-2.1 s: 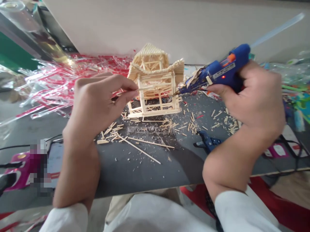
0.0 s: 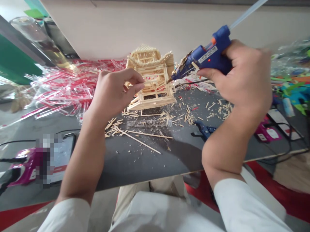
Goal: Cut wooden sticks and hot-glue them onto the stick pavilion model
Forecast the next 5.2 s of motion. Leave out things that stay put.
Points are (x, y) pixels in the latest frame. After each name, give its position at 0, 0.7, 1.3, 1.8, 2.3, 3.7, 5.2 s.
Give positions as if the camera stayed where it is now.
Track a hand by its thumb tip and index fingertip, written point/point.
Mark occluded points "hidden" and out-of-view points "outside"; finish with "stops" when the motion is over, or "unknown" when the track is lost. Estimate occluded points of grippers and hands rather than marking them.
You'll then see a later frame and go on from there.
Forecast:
blue hot glue gun: (207, 58) (207, 66) (207, 66) (206, 66) (207, 64) (171, 70) (177, 63)
short wooden stick: (151, 81) (151, 82) (151, 82) (150, 81) (150, 81) (133, 62) (136, 64)
left hand: (142, 86)/(141, 84) (142, 86)/(140, 84) (142, 86)/(142, 84) (141, 87)/(142, 84) (141, 87)/(142, 84) (129, 72)/(127, 70) (135, 73)/(131, 72)
right hand: (197, 71)/(204, 50) (195, 81)/(204, 64) (195, 81)/(203, 66) (195, 81)/(204, 66) (194, 76)/(204, 65) (165, 81)/(176, 73) (163, 84)/(182, 60)

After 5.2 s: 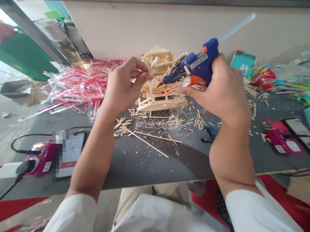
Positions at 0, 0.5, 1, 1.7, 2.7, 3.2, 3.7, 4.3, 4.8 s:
blue hot glue gun: (195, 65) (190, 69) (191, 68) (191, 68) (229, 60) (228, 61) (232, 62) (233, 69) (208, 102)
short wooden stick: (153, 65) (153, 65) (154, 65) (154, 65) (153, 66) (152, 66) (155, 66) (161, 73) (173, 79)
right hand: (178, 87)/(200, 62) (189, 84)/(194, 73) (190, 86)/(195, 75) (185, 84)/(192, 73) (227, 76)/(229, 47) (225, 77)/(228, 51) (228, 77)/(230, 56) (220, 84)/(226, 84) (194, 84)/(192, 73)

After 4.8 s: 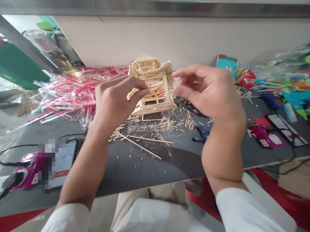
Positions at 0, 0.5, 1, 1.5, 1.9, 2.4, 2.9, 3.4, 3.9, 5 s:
short wooden stick: (155, 85) (131, 70) (156, 99) (152, 90) (150, 93) (152, 93) (155, 93) stops
left hand: (147, 89)/(146, 91) (127, 81)/(124, 77) (154, 98)/(154, 99) (126, 82)/(126, 85) (139, 94)/(140, 96) (140, 95)/(141, 96) (142, 96)/(140, 96) (141, 96)/(141, 96) (140, 94)/(140, 96) (147, 93)/(146, 92)
right hand: (174, 89)/(172, 79) (189, 133)/(177, 147) (160, 97)/(155, 97) (161, 92)/(159, 88) (158, 93)/(155, 90) (168, 85)/(165, 86) (166, 92)/(167, 92) (167, 93)/(167, 95) (167, 92)/(167, 95) (167, 95)/(164, 92)

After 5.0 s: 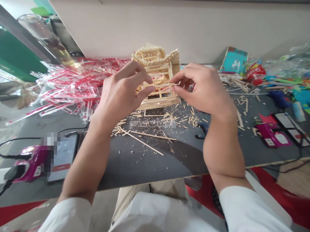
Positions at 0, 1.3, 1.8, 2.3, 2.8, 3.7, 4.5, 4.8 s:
left hand: (151, 86)/(151, 85) (151, 88)/(154, 87) (150, 85)/(148, 82) (143, 93)/(150, 94) (142, 91)/(148, 88) stops
right hand: (174, 88)/(170, 86) (179, 87)/(174, 84) (168, 88)/(170, 87) (171, 88)/(170, 84) (165, 86)/(167, 85) (167, 86)/(168, 88) (166, 85)/(168, 87) (169, 83)/(170, 88)

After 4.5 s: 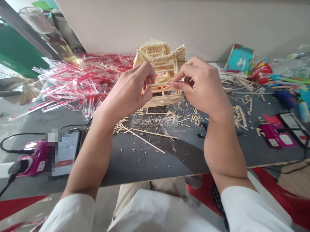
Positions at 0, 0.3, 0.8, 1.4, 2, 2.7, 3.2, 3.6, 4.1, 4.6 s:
left hand: (146, 90)/(152, 85) (146, 88)/(152, 85) (147, 88)/(152, 85) (148, 89)/(152, 85) (145, 85)/(147, 81) (151, 89)/(154, 86) (150, 86)/(153, 86) (150, 87)/(153, 86) (149, 87)/(154, 85) (132, 82)/(139, 85)
right hand: (171, 82)/(172, 85) (174, 80)/(175, 85) (173, 81)/(174, 85) (172, 81)/(174, 86) (172, 82)/(176, 87) (182, 83)/(181, 80) (178, 83)/(174, 83) (178, 82)/(174, 85) (176, 84)/(174, 84) (197, 74)/(193, 77)

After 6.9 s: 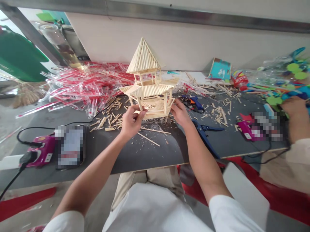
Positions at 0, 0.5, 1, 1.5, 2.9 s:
wooden stick pavilion model: (148, 84) (146, 84) (141, 85) (144, 85) (157, 89)
left hand: (145, 112)/(143, 110) (147, 114)/(145, 111) (146, 113)/(143, 110) (146, 120)/(144, 110) (146, 119)/(157, 112)
right hand: (169, 104)/(170, 104) (169, 105)/(171, 102) (168, 104)/(170, 102) (169, 103)/(168, 101) (192, 104)/(197, 101)

